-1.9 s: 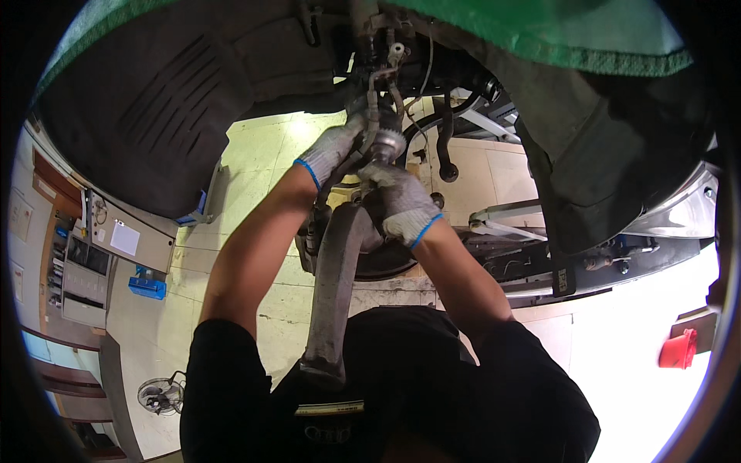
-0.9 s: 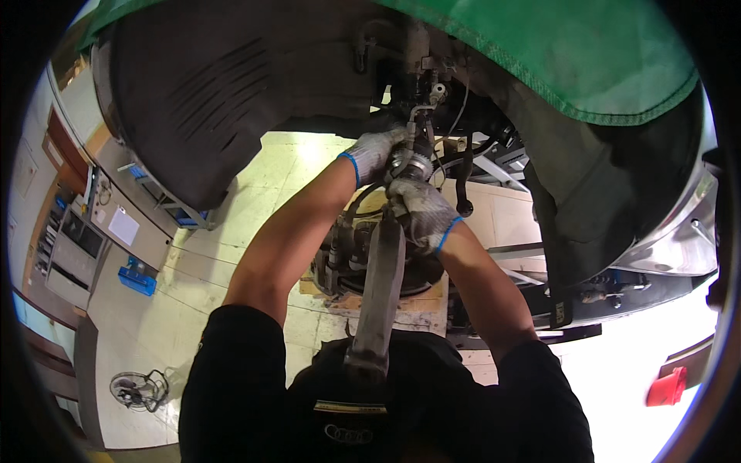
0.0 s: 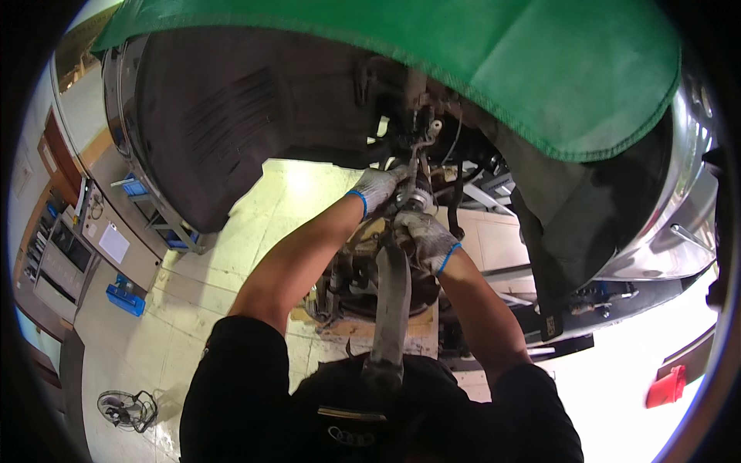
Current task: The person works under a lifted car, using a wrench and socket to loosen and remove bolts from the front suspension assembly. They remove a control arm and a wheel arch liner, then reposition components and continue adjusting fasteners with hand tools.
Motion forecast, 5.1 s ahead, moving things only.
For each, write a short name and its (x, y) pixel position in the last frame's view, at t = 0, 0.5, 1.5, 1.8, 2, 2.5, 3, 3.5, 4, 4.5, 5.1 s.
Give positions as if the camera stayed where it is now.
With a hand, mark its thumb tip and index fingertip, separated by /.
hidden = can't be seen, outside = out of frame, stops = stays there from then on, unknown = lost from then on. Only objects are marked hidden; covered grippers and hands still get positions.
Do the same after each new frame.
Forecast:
steering knuckle with brake assembly: (391, 257) (394, 261) (386, 273) (386, 270) (387, 274) (383, 278) stops
drive shaft with CV joint: (416, 194) (411, 198) (394, 201) stops
left hand: (413, 168)/(401, 186) (411, 173)/(393, 197) (319, 206)/(323, 206) (257, 294)/(262, 295) (263, 323)/(268, 322) (282, 332)/(292, 332) (323, 358)/(333, 348) (351, 361)/(357, 367) (365, 408)/(363, 397) (318, 412)/(319, 409) (266, 434)/(263, 434)
right hand: (398, 242)/(397, 234) (401, 237)/(399, 231) (388, 250)/(383, 239) (388, 251)/(382, 240) (387, 248)/(384, 244) (401, 245)/(397, 244) (489, 339)/(489, 335) (455, 441)/(452, 443) (466, 407)/(465, 411) (433, 421)/(431, 425) (427, 453)/(430, 451)

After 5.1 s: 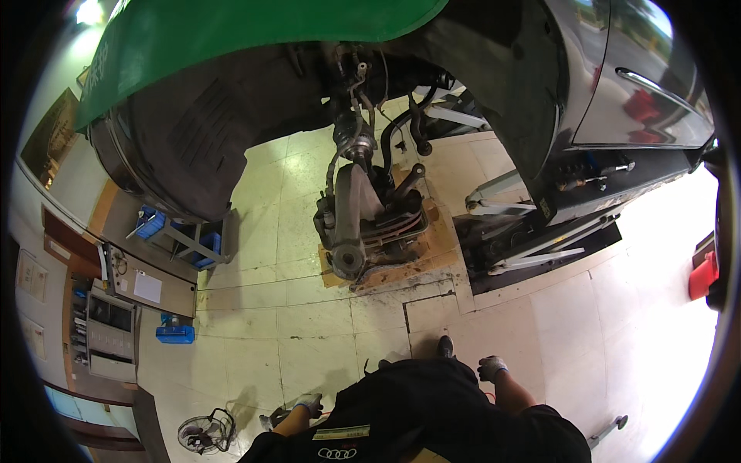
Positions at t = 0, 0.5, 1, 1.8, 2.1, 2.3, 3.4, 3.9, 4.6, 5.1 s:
ratchet wrench with socket: (614, 169) (614, 169) (614, 169) (620, 167) (623, 166) (638, 175) (431, 137) (401, 129) (401, 128) (395, 120)
left hand: (325, 395)/(324, 397) (360, 363)/(361, 369) (331, 382)/(324, 379) (391, 377)/(387, 372) (400, 366)/(396, 368) (392, 368)/(388, 369) (434, 229)/(423, 223) (413, 171)/(388, 168) (415, 136)/(413, 134) (416, 148)/(402, 155)
right hand: (480, 375)/(482, 373) (480, 351)/(480, 353) (479, 348)/(478, 355) (614, 156)/(617, 165) (618, 161)/(617, 162) (631, 183)/(630, 186) (412, 104)/(414, 105) (377, 98)/(375, 97) (375, 99)/(379, 92) (383, 98)/(386, 100)

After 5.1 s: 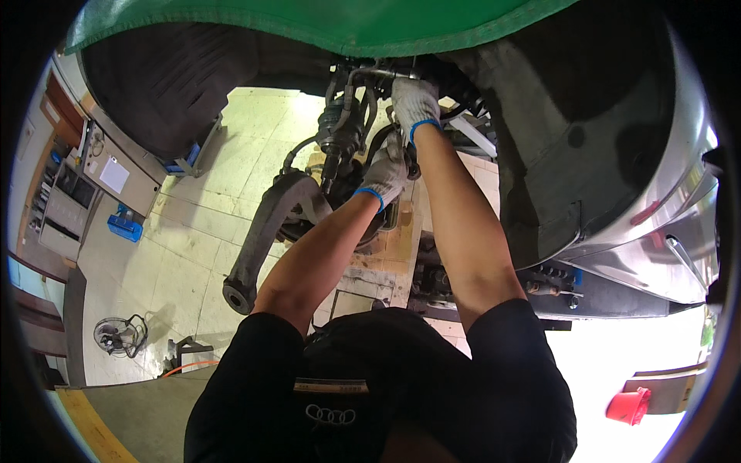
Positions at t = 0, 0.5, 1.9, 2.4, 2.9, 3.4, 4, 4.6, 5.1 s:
ratchet wrench with socket: (402, 123) (400, 123) (407, 336) (419, 358) (422, 128) (391, 145) (390, 142) (396, 130) (403, 133)
left hand: (411, 159)/(394, 158) (401, 145)/(400, 163) (320, 316)/(324, 315) (311, 321)/(314, 323) (336, 310)/(339, 309) (370, 210)/(366, 195) (409, 159)/(400, 153) (392, 132)/(405, 144) (401, 158)/(385, 137)
right hand: (399, 94)/(402, 98) (402, 95)/(401, 95) (412, 288)/(416, 289) (422, 334)/(419, 337) (412, 111)/(411, 108) (384, 95)/(389, 100) (383, 106)/(392, 101) (380, 61)/(389, 54) (382, 52)/(394, 42)

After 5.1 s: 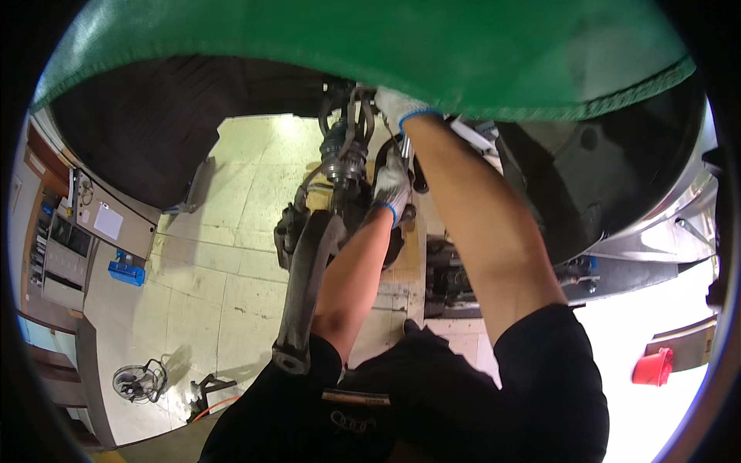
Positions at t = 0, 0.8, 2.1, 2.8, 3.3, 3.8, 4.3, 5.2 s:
ratchet wrench with socket: (406, 146) (407, 140) (414, 132) (415, 131) (428, 165) (394, 381) (319, 383) (475, 409)
left hand: (405, 170)/(385, 150) (401, 181)/(398, 164) (426, 143)/(422, 153) (429, 148)/(425, 148) (419, 182)/(403, 181) (376, 379)/(368, 370) (318, 387)/(312, 386) (378, 384)/(380, 370)
right hand: (379, 65)/(388, 53) (388, 78)/(391, 62) (392, 86)/(394, 70) (394, 87)/(396, 70) (434, 114)/(448, 106) (433, 337)/(427, 339) (339, 340)/(344, 359) (497, 388)/(481, 381)

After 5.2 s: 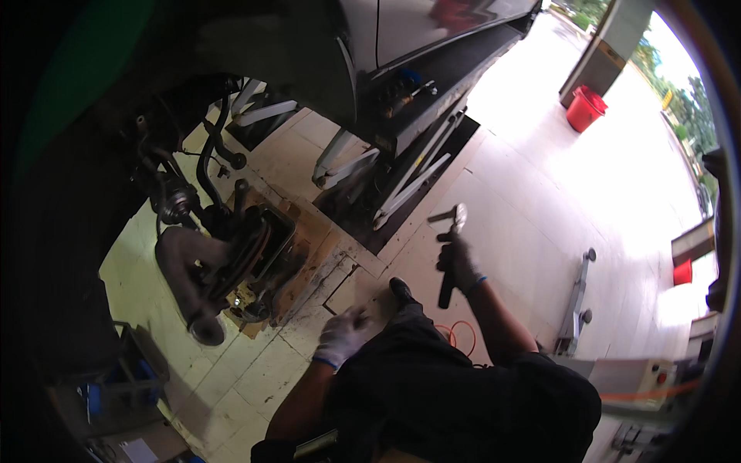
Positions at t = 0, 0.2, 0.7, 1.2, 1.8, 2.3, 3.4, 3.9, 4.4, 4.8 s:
ratchet wrench with socket: (452, 252) (488, 153) (453, 75) (446, 73) (446, 73) hidden hidden hidden hidden hidden
steering knuckle with brake assembly: (208, 252) (208, 252) (208, 252) (208, 252) (208, 252) (208, 252) (208, 252) (208, 252) (190, 250) (182, 255)
drive shaft with CV joint: (175, 200) (175, 200) (175, 200) (175, 200) (175, 200) (198, 180) (181, 194) (167, 204) (185, 191) (174, 198)
left hand: (372, 320)/(363, 312) (351, 315)/(357, 323) (350, 344)/(351, 348) (229, 337)/(235, 336) (193, 188)/(187, 180) (210, 181)/(209, 178) (183, 165)/(196, 157) (167, 167)/(183, 168) (171, 171)/(183, 166) (185, 212)/(193, 229)
right hand: (454, 225)/(439, 235) (491, 129)/(474, 134) (448, 74)/(441, 75) (470, 81)/(472, 84) (375, 232)/(372, 227) (306, 223)/(298, 205) (342, 226)/(344, 231) (321, 225)/(323, 225) (184, 270)/(165, 238) (172, 256)/(162, 238)

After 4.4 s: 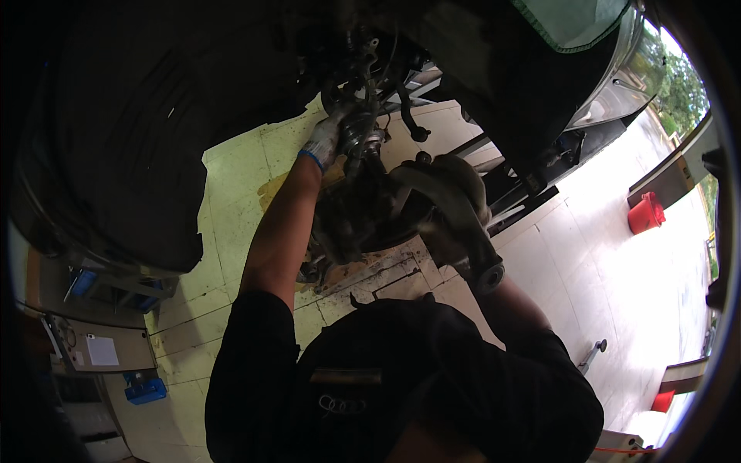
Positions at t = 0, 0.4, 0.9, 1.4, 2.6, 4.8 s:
steering knuckle with brake assembly: (396, 192) (388, 193) (381, 188) (385, 192) (415, 185) (415, 185)
left hand: (345, 104)/(357, 107) (356, 150)/(348, 170) (336, 194)/(327, 176) (342, 221)/(330, 197) unknown
right hand: (417, 210)/(432, 171) (416, 190)/(421, 168) (412, 174)/(413, 160) (404, 199)/(411, 178) unknown

